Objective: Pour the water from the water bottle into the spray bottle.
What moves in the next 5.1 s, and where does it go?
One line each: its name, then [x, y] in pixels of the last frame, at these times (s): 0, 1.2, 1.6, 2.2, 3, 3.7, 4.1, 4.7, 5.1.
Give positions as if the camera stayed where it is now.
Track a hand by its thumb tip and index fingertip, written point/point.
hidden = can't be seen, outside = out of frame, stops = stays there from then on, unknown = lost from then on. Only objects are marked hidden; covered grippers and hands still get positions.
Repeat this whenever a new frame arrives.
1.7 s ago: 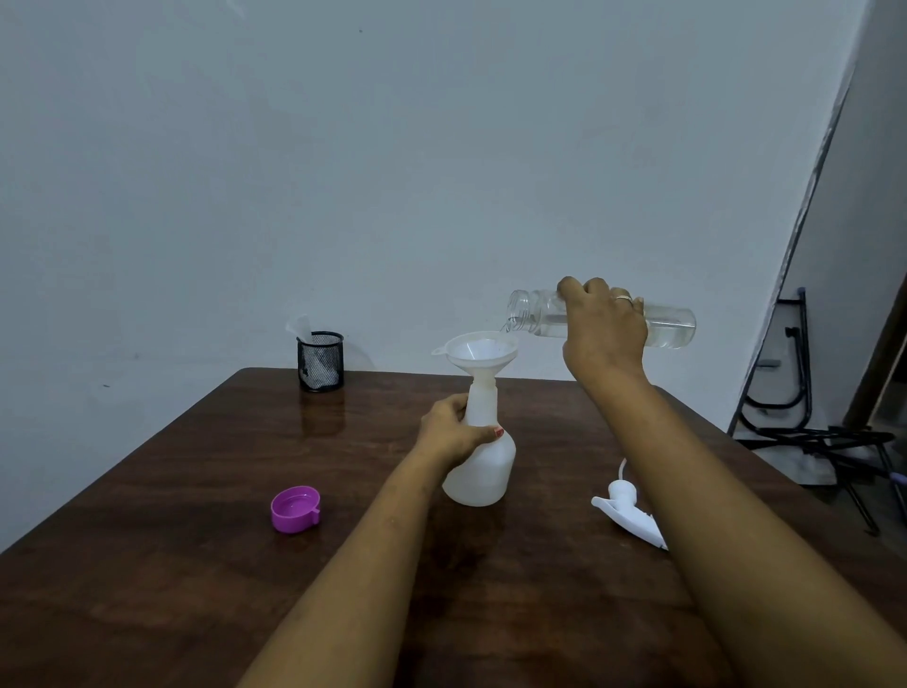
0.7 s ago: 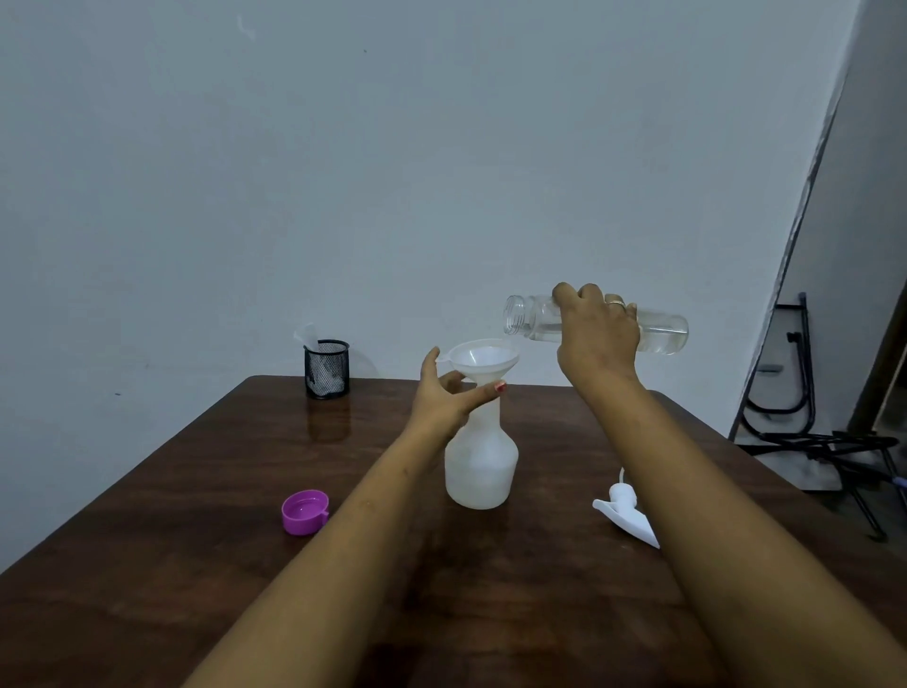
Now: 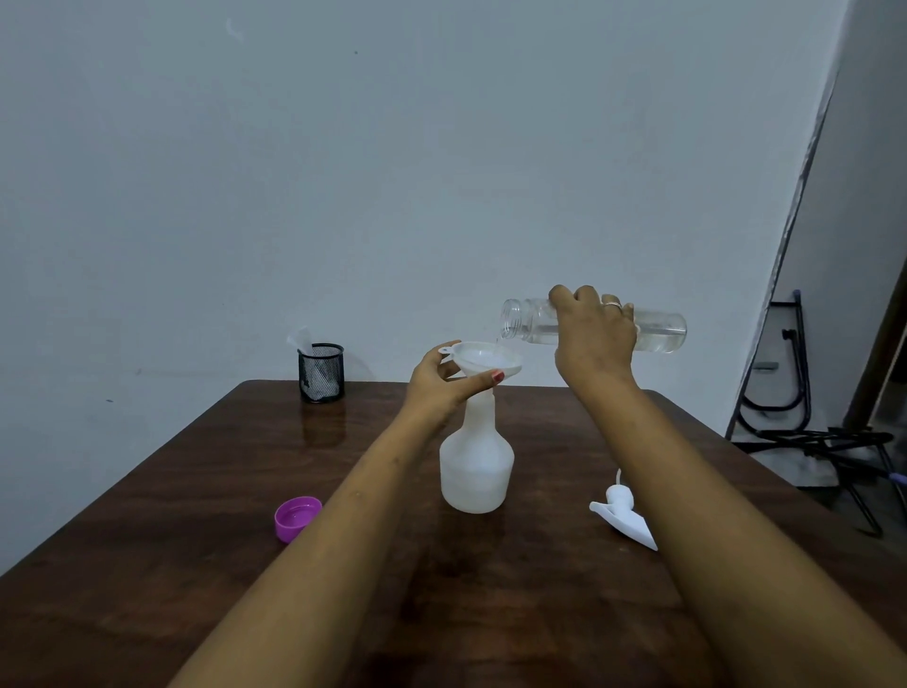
clear plastic water bottle: [595, 326] [593, 327] [590, 327] [590, 328] [590, 330] [588, 326] [593, 322] [593, 310] [591, 288]
left hand: [497, 373]/[462, 342] [502, 375]/[467, 341] [496, 399]/[462, 355] [491, 404]/[458, 365] [504, 390]/[465, 358] [499, 384]/[466, 358] [501, 386]/[467, 359] [500, 388]/[474, 364] [498, 397]/[477, 373]
right hand: [583, 340]/[562, 298] [584, 343]/[560, 301] [579, 342]/[557, 301] [575, 345]/[555, 302] [578, 346]/[556, 307] [575, 344]/[554, 303] [579, 342]/[556, 299] [577, 337]/[552, 291] [577, 335]/[546, 308]

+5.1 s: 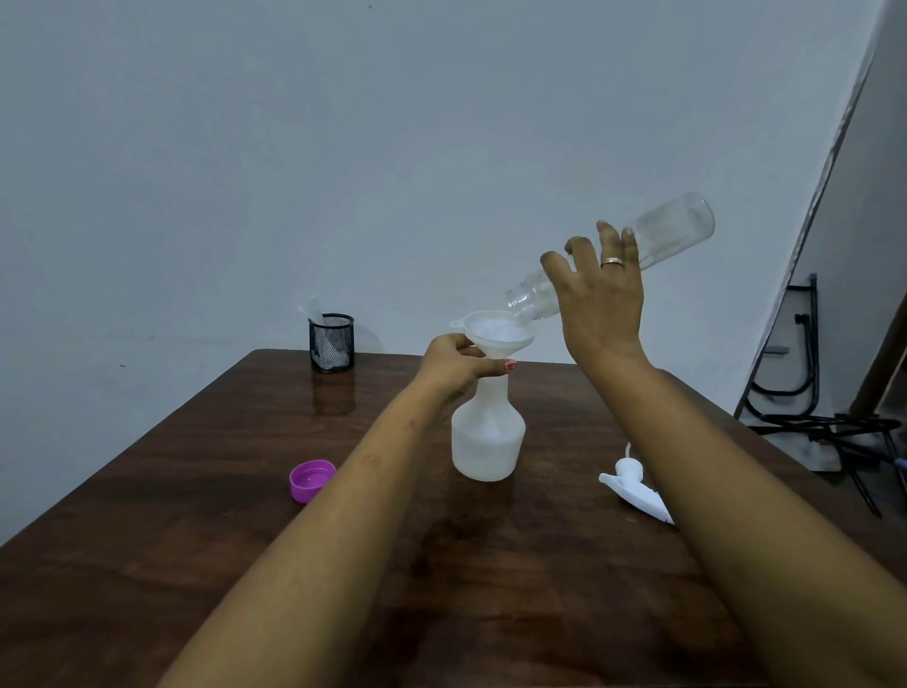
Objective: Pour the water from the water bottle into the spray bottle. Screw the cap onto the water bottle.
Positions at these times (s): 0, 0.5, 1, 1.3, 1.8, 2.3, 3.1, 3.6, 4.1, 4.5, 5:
clear plastic water bottle: [612, 258] [610, 281] [582, 317] [484, 356] [399, 430] [400, 430] [402, 427] [403, 431] [398, 428] stops
purple bottle cap: [312, 479] [311, 483] [311, 487] [323, 385] [404, 309] [401, 332] [403, 328] [404, 330] [393, 327] [401, 327] [413, 318]
left hand: [513, 366]/[492, 343] [462, 413]/[445, 363] [316, 503]/[328, 462] [338, 381]/[321, 359] [425, 322]/[406, 290] [419, 341]/[419, 315] [404, 319]/[387, 301] [448, 322]/[414, 313] [405, 328]/[389, 304] [424, 321]/[389, 320] [421, 310]/[393, 313]
right hand: [595, 306]/[564, 278] [591, 315]/[564, 264] [561, 328]/[587, 266] [446, 361]/[496, 294] [367, 432]/[410, 370] [366, 421]/[410, 359] [366, 427]/[412, 351] [367, 428]/[416, 356] [363, 435]/[404, 351] [366, 436]/[412, 351] [357, 435]/[412, 352]

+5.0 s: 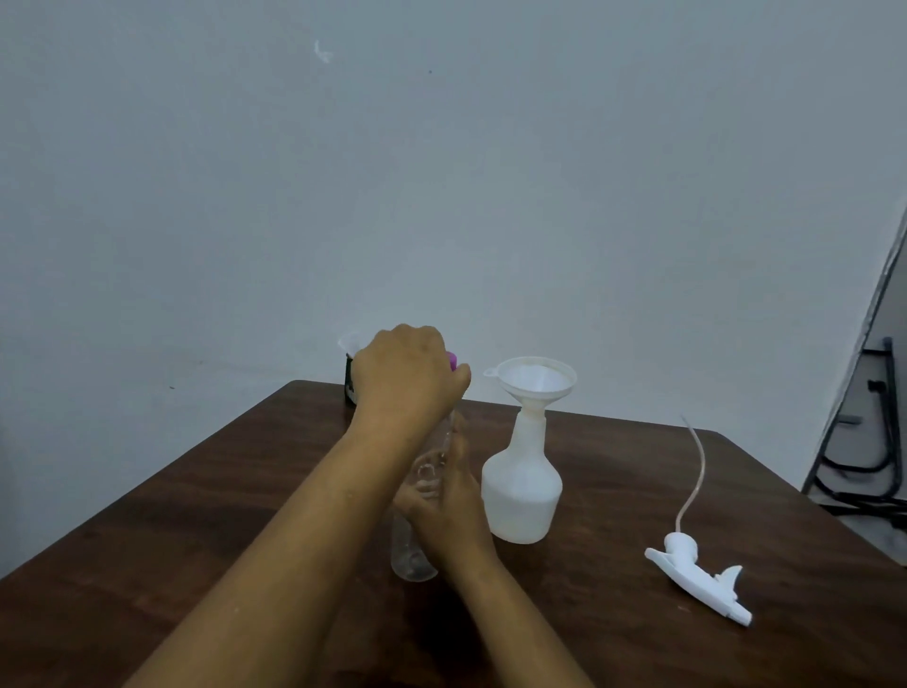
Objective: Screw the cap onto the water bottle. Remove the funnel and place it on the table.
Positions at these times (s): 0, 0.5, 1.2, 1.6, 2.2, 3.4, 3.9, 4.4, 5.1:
clear plastic water bottle: [422, 472] [429, 468] [446, 439] [485, 408] [511, 416] [623, 383] [581, 384] [575, 379] [575, 376]
purple bottle cap: [449, 360] [448, 339] [445, 304] [491, 270] [467, 282] [631, 318] [593, 331] [586, 327] [584, 327]
left hand: [457, 352]/[428, 354] [465, 363]/[424, 366] [498, 291]/[485, 260] [401, 279]/[418, 291] [508, 278]/[495, 297] [466, 469]/[491, 417] [473, 415]/[479, 390] [484, 429]/[498, 421] [497, 422]/[499, 376]
right hand: [382, 479]/[445, 394] [380, 473]/[446, 392] [405, 432]/[447, 350] [448, 395]/[492, 322] [472, 404]/[496, 315] [603, 387]/[632, 356] [572, 386]/[595, 368] [570, 403]/[608, 375] [533, 418]/[535, 326]

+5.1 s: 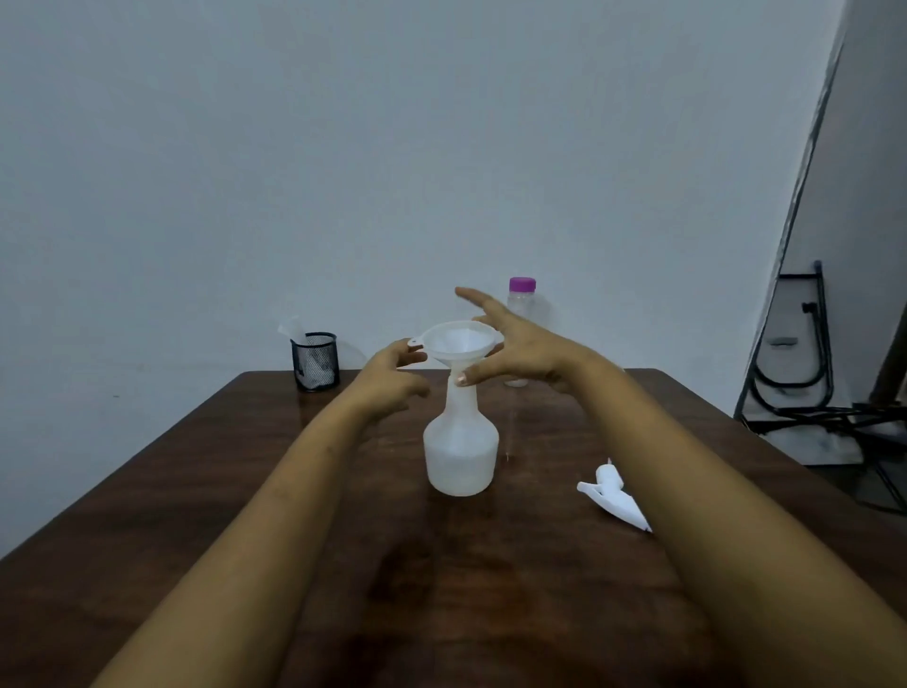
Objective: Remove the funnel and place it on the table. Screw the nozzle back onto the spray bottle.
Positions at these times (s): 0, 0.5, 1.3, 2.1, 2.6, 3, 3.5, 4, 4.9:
white plastic funnel: [459, 343] [463, 323] [400, 292] [326, 369] [385, 366] [387, 373] stops
white spray nozzle with tube: [615, 499] [615, 499] [615, 499] [615, 499] [615, 499] [615, 499] [615, 499] [615, 499] [563, 432]
left hand: [427, 388]/[427, 343] [424, 386]/[425, 336] [383, 288]/[371, 268] [325, 374]/[321, 346] [324, 388]/[328, 374] [334, 395]/[339, 384] [342, 366]/[346, 345] [433, 372]/[435, 347] [408, 408]/[433, 383]
right hand: [455, 379]/[453, 291] [441, 344]/[468, 290] [416, 264]/[390, 288] [330, 332]/[334, 331] [393, 349]/[394, 345] [390, 366]/[406, 357] [361, 306]/[359, 286] [594, 445]/[564, 447] [542, 395]/[544, 403]

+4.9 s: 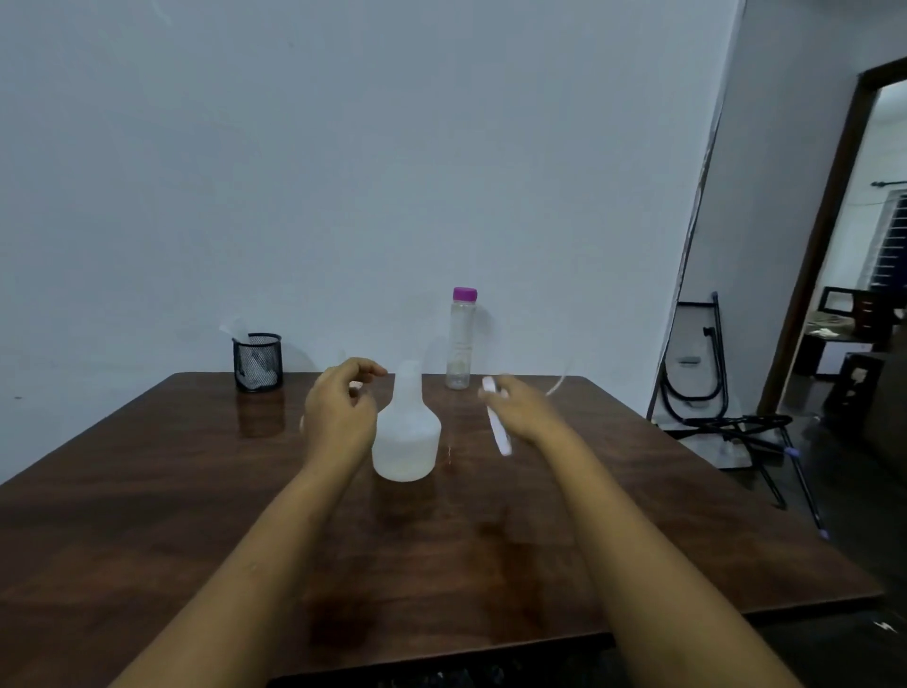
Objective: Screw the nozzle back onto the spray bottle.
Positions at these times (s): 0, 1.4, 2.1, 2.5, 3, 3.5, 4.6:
white spray nozzle with tube: [499, 417] [440, 214] [571, 196] [563, 216] [545, 241] [500, 264] [400, 339]
left hand: [360, 394]/[384, 370] [429, 253]/[429, 247] [415, 410]/[394, 389] [408, 403]/[397, 376] [408, 400]/[395, 375] [407, 399]/[395, 367] [415, 380]/[394, 360]
right hand: [482, 386]/[483, 394] [400, 235]/[402, 218] [527, 206]/[530, 209] [522, 223]/[527, 225] [506, 242]/[512, 245] [473, 275]/[469, 279] [390, 348]/[393, 364]

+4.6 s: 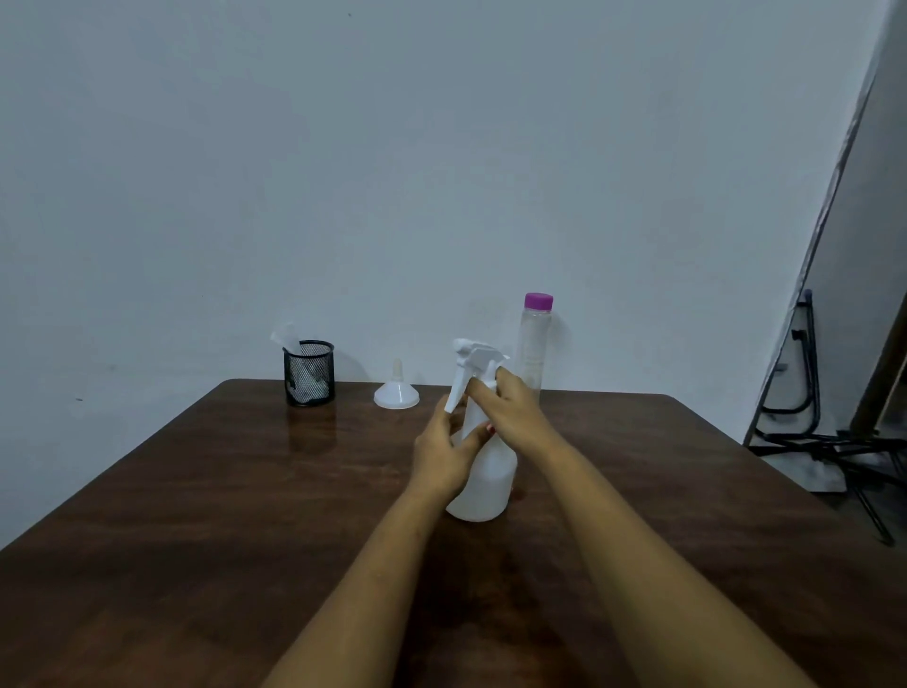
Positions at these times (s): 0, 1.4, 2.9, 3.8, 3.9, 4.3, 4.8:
left hand: [492, 416]/[464, 387] [490, 425]/[476, 397] [493, 420]/[484, 399] [501, 442]/[479, 418] [493, 443]/[477, 419] [505, 452]/[473, 422] [518, 479]/[473, 426]
right hand: [462, 376]/[466, 395] [455, 389]/[461, 374] [470, 382]/[462, 378] [445, 370]/[456, 384] [457, 363]/[469, 383] [432, 375]/[463, 385] [453, 364]/[468, 377]

